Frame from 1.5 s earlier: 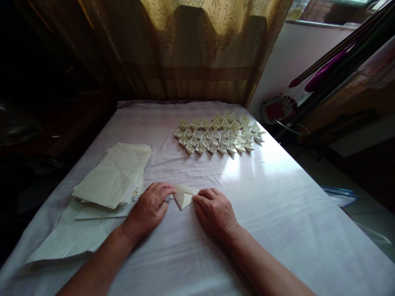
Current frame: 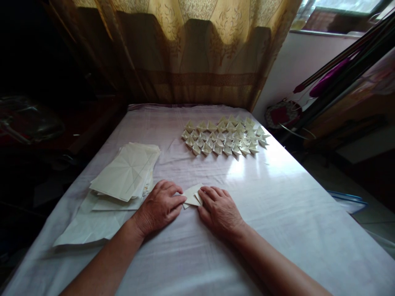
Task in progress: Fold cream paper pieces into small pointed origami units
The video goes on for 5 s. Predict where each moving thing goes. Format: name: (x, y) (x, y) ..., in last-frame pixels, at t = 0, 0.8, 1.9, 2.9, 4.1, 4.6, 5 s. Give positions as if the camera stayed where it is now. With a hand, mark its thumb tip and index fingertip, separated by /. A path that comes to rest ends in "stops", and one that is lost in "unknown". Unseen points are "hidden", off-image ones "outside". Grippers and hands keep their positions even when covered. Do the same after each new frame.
small folded cream paper piece: (193, 196) (196, 194) (196, 193) (198, 197) (201, 197) (202, 196) (205, 194)
left hand: (180, 203)/(187, 201) (190, 201)/(189, 203) (185, 200)/(187, 197) (187, 199)/(195, 196) (188, 216)/(194, 205) (198, 198)/(196, 195) (199, 197)/(200, 194)
right hand: (200, 205)/(197, 193) (205, 206)/(197, 197) (199, 212)/(191, 201) (202, 213)/(199, 200) (207, 202)/(204, 190) (209, 199)/(204, 189) (210, 196)/(210, 183)

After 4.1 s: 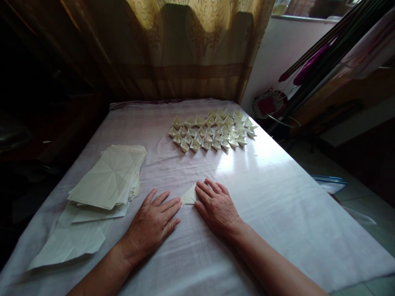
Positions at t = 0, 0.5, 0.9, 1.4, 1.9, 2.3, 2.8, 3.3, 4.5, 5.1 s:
small folded cream paper piece: (191, 196) (192, 194) (195, 192) (183, 175) (185, 183) (184, 182) (184, 183) (187, 184) (185, 191) (185, 191)
left hand: (178, 217)/(184, 205) (188, 197)/(186, 194) (188, 196)/(190, 193) (177, 178)/(180, 173) (176, 196)/(177, 197) (175, 194)/(175, 196) (174, 193)/(175, 192) (175, 194)/(180, 194) (179, 204)/(180, 191) (191, 210)/(190, 193)
right hand: (197, 200)/(194, 188) (199, 197)/(194, 187) (201, 194)/(199, 181) (190, 179)/(184, 180) (183, 193)/(183, 195) (184, 191)/(183, 195) (186, 190)/(184, 192) (199, 179)/(190, 173) (192, 188)/(189, 188) (193, 185)/(191, 187)

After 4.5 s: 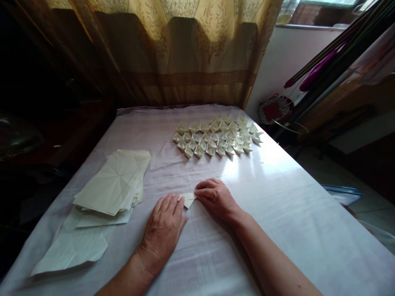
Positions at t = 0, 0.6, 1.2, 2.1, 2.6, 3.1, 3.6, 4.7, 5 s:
small folded cream paper piece: (188, 199) (189, 199) (188, 199) (189, 200) (184, 196) (181, 196) (180, 193) (180, 197) (178, 197)
left hand: (182, 212)/(184, 199) (195, 220)/(194, 201) (196, 218)/(195, 199) (181, 204)/(187, 194) (176, 198)/(178, 192) (175, 198)/(174, 198) (173, 197)/(172, 196) (173, 198)/(175, 192) (172, 198)/(174, 191)
right hand: (196, 196)/(193, 196) (197, 192)/(195, 194) (198, 192)/(197, 192) (198, 197)/(196, 196) (197, 196)/(195, 197) (195, 197)/(191, 197) (193, 196)/(188, 194) (189, 198)/(184, 198) (187, 200)/(182, 201)

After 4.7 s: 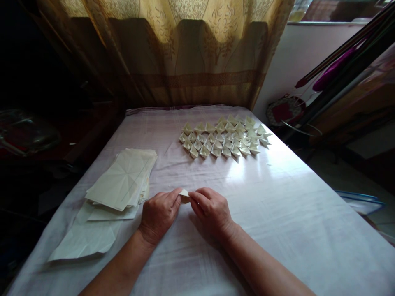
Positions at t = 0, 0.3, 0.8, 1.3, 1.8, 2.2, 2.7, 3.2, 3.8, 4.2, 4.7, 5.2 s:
small folded cream paper piece: (185, 196) (183, 196) (184, 198) (184, 193) (182, 194) (182, 193) (187, 199) (186, 197) (187, 198) (188, 203) (190, 208) (188, 208)
left hand: (178, 197)/(180, 191) (177, 196)/(179, 190) (177, 194)/(177, 202) (177, 198)/(182, 189) (179, 193)/(180, 204) (190, 200)/(189, 194) (188, 206)/(189, 199) (186, 198)/(185, 199) (185, 197)/(184, 201) (184, 203)/(185, 209) stops
right hand: (194, 197)/(189, 197) (191, 199)/(187, 200) (193, 196)/(190, 198) (191, 197)/(187, 195) (189, 202)/(182, 199) (191, 202)/(181, 199) (195, 195)/(190, 195) (195, 196)/(193, 203) (194, 195)/(194, 204) (194, 196)/(189, 195) (192, 197)/(193, 206) (193, 198)/(194, 205)

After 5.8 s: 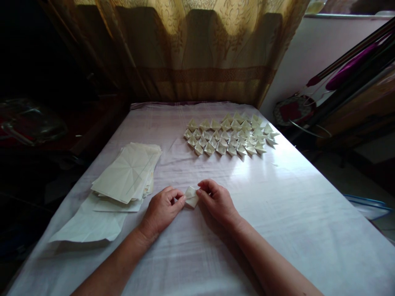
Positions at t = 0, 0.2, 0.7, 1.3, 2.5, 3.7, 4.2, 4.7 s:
small folded cream paper piece: (191, 197) (187, 193) (183, 191) (185, 193) (184, 197) stops
left hand: (184, 198)/(184, 203) (179, 195)/(177, 199) (172, 201)/(185, 190) (173, 203)/(185, 192) (177, 223)/(183, 201) (179, 196)/(182, 187) (178, 201)/(183, 190) (171, 200)/(182, 195)
right hand: (199, 191)/(197, 188) (194, 188)/(191, 183) (187, 193)/(180, 187) (192, 204)/(185, 192) (186, 224)/(184, 198) (191, 228)/(185, 207) (191, 208)/(185, 202) (191, 209)/(182, 205)

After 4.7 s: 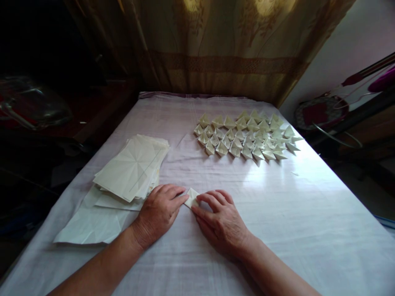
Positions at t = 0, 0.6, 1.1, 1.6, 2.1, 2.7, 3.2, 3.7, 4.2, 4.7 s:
left hand: (177, 202)/(189, 197) (181, 203)/(189, 194) (181, 207)/(186, 203) (179, 207)/(183, 206) (178, 209)/(181, 208) (179, 201)/(185, 186) (179, 195)/(180, 186) (181, 193)/(184, 184) (185, 206)/(189, 203) (187, 203)/(185, 205)
right hand: (198, 215)/(189, 208) (200, 210)/(192, 206) (199, 213)/(188, 208) (197, 214)/(190, 207) (185, 212)/(187, 193) (205, 193)/(200, 194) (195, 205)/(193, 198) (192, 209)/(186, 205) (194, 207)/(191, 207) (197, 203)/(196, 205)

